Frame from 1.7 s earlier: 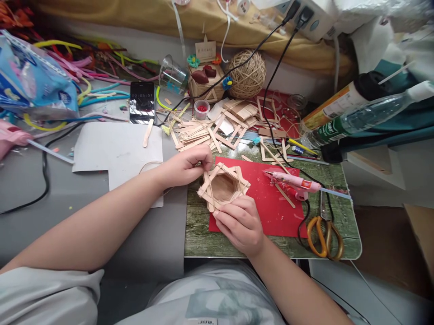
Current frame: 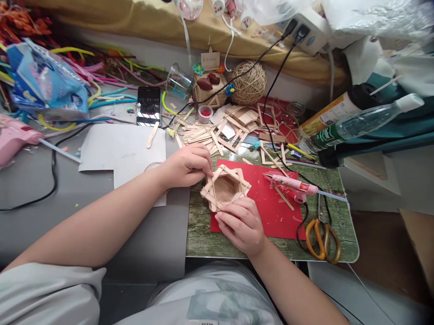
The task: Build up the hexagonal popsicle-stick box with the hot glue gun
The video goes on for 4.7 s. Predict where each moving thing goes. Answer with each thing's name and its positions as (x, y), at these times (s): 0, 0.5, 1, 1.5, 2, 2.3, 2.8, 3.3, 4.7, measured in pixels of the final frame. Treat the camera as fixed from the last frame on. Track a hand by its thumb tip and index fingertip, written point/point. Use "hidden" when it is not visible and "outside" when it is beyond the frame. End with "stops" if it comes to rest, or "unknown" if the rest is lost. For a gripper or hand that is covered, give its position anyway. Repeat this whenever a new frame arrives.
right hand: (220, 218)/(218, 217) (219, 217)/(216, 212) (219, 217)/(215, 212) (218, 217)/(216, 214) (214, 223)/(216, 215) (226, 223)/(222, 226) (257, 241)/(256, 244) (282, 217)/(287, 221) (304, 203)/(307, 204)

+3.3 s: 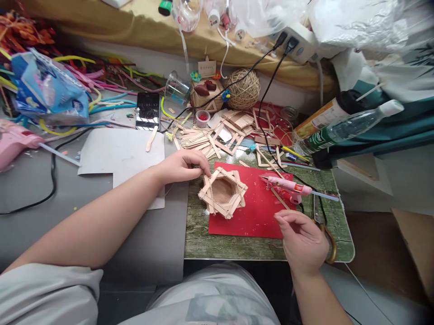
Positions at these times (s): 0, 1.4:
right hand: (278, 217)/(283, 221) (299, 204)/(303, 205)

